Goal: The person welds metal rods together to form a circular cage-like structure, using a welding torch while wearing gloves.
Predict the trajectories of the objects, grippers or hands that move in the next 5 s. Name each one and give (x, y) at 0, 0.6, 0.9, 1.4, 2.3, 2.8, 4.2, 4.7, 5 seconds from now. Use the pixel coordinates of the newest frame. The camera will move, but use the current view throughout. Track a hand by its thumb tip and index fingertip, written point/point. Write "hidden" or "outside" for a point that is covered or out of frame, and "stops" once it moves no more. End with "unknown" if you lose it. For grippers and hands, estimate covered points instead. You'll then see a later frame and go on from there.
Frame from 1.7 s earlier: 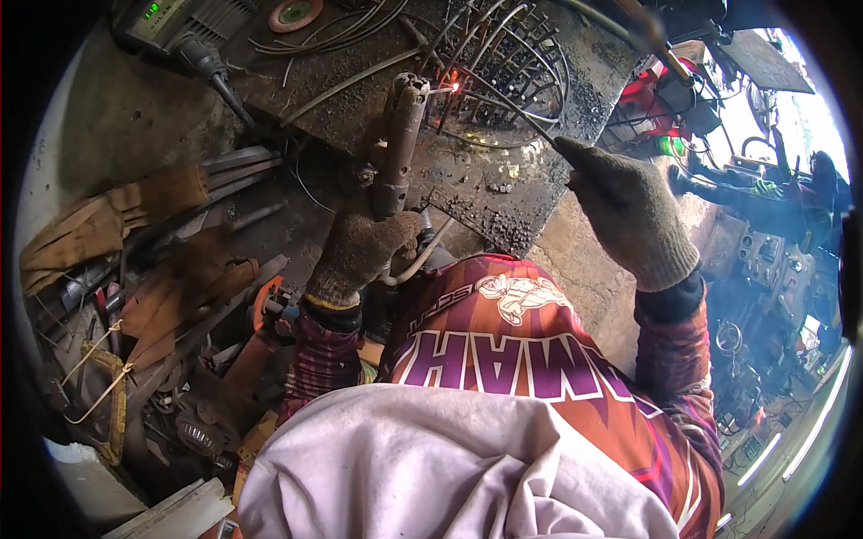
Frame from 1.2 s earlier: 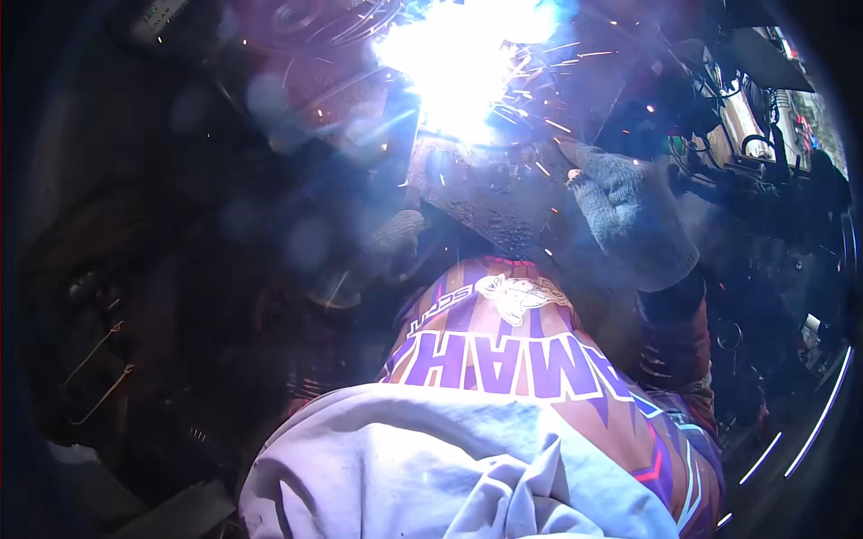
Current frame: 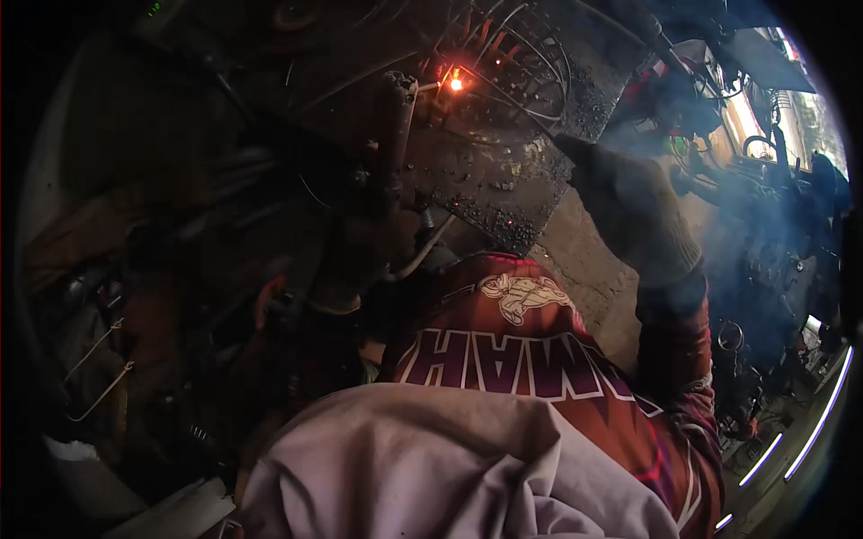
welding electrode holder: (392, 143) (360, 155) (351, 154) (354, 160) (367, 161) (364, 166) (339, 157) (339, 155) (336, 164)
straight thin metal rod: (515, 106) (524, 138) (511, 145) (493, 131) (494, 136) (498, 161) (481, 143) (493, 162) (592, 153)
left hand: (412, 219)/(411, 198) (396, 225)/(391, 201) (391, 227)/(385, 201) (392, 230)/(388, 202) (402, 242)/(395, 213) (403, 242)/(394, 217) (386, 227)/(381, 201) (388, 229)/(382, 200) (395, 231)/(384, 203)
right hand: (583, 178)/(566, 139) (603, 217)/(584, 180) (594, 219)/(571, 180) (569, 192)/(546, 154) (552, 194)/(535, 158) (560, 222)/(546, 187) (544, 195)/(523, 161) (553, 227)/(539, 190) (606, 226)/(603, 196)

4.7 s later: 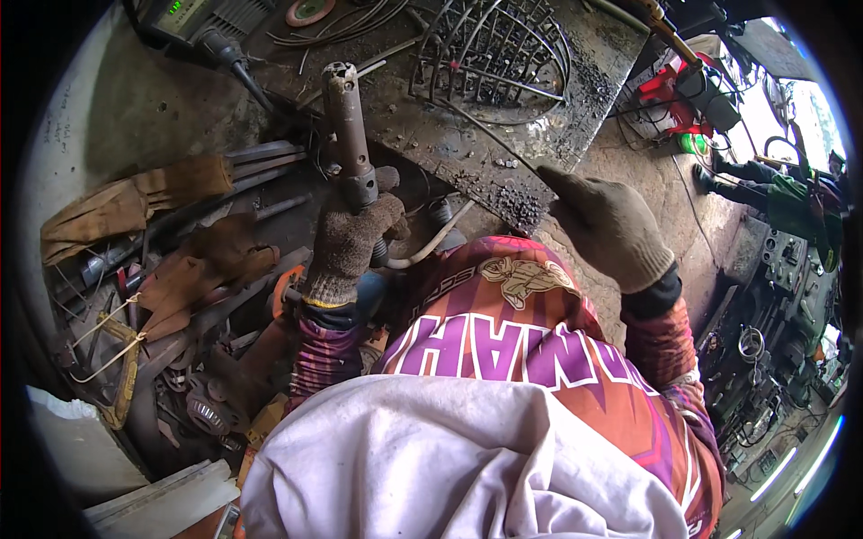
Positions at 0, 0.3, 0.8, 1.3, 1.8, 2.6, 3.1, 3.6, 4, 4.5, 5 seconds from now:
welding electrode holder: (348, 135) (345, 142) (394, 206) (450, 259) (443, 186) (618, 109) (728, 99) (777, 74) hidden (716, 0) (734, 7)
straight thin metal rod: (494, 137) (599, 134) (609, 88) (555, 22) (557, 28) (560, 55) stops
left hand: (393, 205)/(389, 179) (399, 207)/(392, 182) (467, 259)/(445, 223) (521, 287)/(493, 258) (511, 232)/(489, 205) (653, 162)/(629, 141) (713, 135)/(700, 107) (635, 115)/(613, 91) (596, 120)/(572, 100) (581, 136)/(559, 116) (606, 117)/(567, 106)
right hand: (559, 206)/(544, 169) (618, 211)/(614, 181) (617, 146)/(615, 120) (571, 63)/(563, 46) (583, 73)/(575, 56) (654, 113)/(627, 77) (722, 115)/(694, 87) (777, 79)/(761, 67) outside/(723, 2) outside/(713, 1) (733, 20)/(746, 22)

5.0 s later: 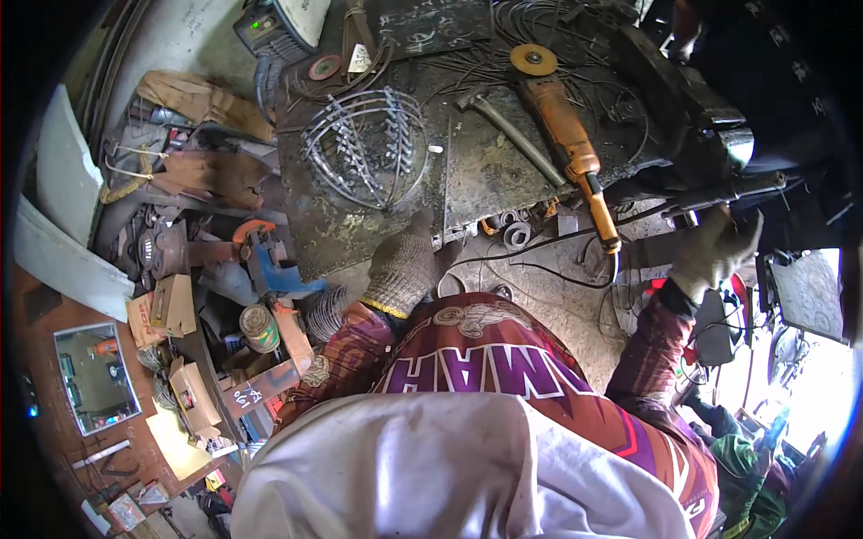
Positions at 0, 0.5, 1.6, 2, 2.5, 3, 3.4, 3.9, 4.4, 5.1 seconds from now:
curved metal rod: hidden hidden hidden hidden (556, 28) outside (381, 43) (339, 134) (396, 209) (377, 213)
left hand: (453, 248)/(425, 222) (441, 229)/(429, 208) (430, 237)/(436, 212) (415, 240)/(418, 224) (423, 243)/(416, 216) (425, 237)/(415, 211) (412, 233)/(404, 213) (310, 191)/(291, 171) (304, 201)/(298, 190) (312, 197)/(308, 186)
right hand: (720, 200)/(750, 211) (616, 204)/(648, 177) (604, 47)/(605, 49) (547, 32)/(558, 32) (547, 21)/(534, 15) outside (459, 36)/(454, 33) (386, 114)/(384, 99) (497, 119)/(499, 113) (438, 182)/(459, 149)

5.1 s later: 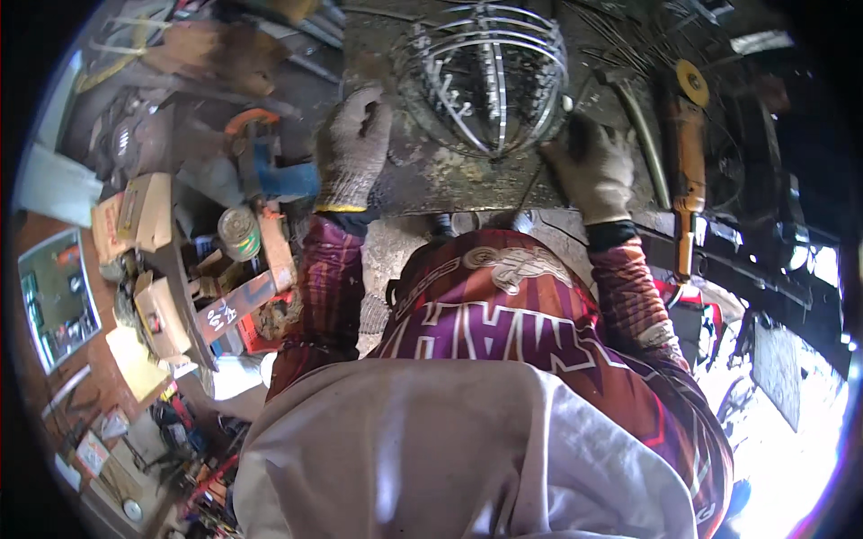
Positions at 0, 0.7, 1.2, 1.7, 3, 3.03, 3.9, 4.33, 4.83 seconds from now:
curved metal rod: (465, 152) (508, 34) (481, 42) (475, 48) (527, 91) (536, 95) (493, 50) (477, 37) (481, 45)
left hand: (381, 108)/(374, 92) (404, 101)/(392, 84) (405, 92)/(389, 82) (396, 100)/(380, 90) (405, 144)/(415, 136) (394, 146)/(407, 134) (387, 125)/(403, 135) (403, 86)/(397, 67) (397, 85)/(391, 68)
right hand: (547, 143)/(578, 117) (584, 135)/(597, 124) (556, 84)/(563, 78) (553, 86)/(559, 82) (632, 148)/(594, 155) (642, 156)/(602, 162) (661, 206)/(635, 177) (556, 63)/(552, 51) (562, 75)/(559, 65)

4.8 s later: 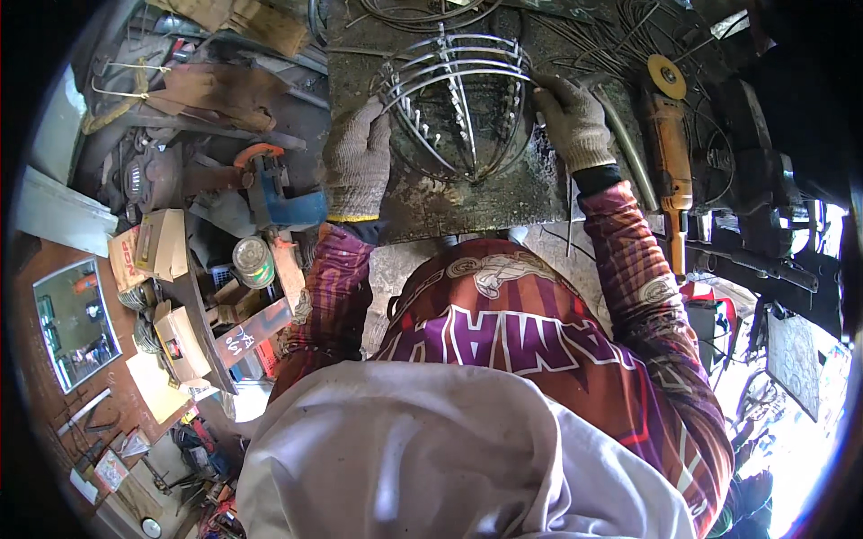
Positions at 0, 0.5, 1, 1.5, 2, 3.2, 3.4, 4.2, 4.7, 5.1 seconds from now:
left hand: (381, 119)/(375, 104) (355, 146)/(352, 131) (384, 134)/(375, 128) (388, 135)/(379, 129) (393, 133)/(381, 131) (389, 139)/(379, 130) stops
right hand: (538, 91)/(535, 82) (544, 91)/(543, 78) (552, 84)/(550, 69) (554, 81)/(552, 66) (557, 81)/(553, 68) (555, 82)/(553, 68) (550, 83)/(549, 71) (551, 79)/(548, 65) (552, 82)/(550, 67) (548, 86)/(546, 73)

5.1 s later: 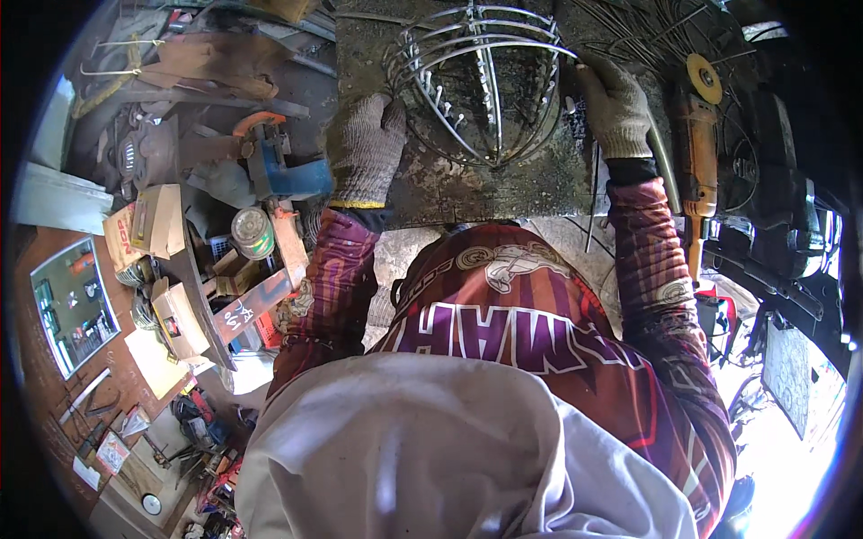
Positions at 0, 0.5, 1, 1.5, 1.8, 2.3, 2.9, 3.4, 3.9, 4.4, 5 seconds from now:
small white chalk piece: (570, 105) (570, 105) (570, 105) (570, 105) (570, 105) (570, 105) (570, 100) (570, 93) (501, 50) (493, 44) (554, 134)
left hand: (398, 106)/(387, 102) (398, 109)/(381, 99) (395, 106)/(376, 100) (392, 104)/(374, 90) (449, 70)/(445, 45) (451, 63)/(450, 43) (454, 63)/(456, 41) (454, 69)/(458, 41) (454, 67)/(463, 37) (457, 60)/(461, 45) (459, 72)/(472, 41)
right hand: (581, 69)/(579, 56) (583, 74)/(581, 59) (576, 78)/(574, 66) (577, 76)/(576, 64) (577, 76)/(574, 64) (579, 78)/(587, 57) (567, 111)/(581, 104) (570, 101)/(573, 97) (508, 60)/(516, 41) (502, 51)/(515, 38) (561, 144)/(568, 131)

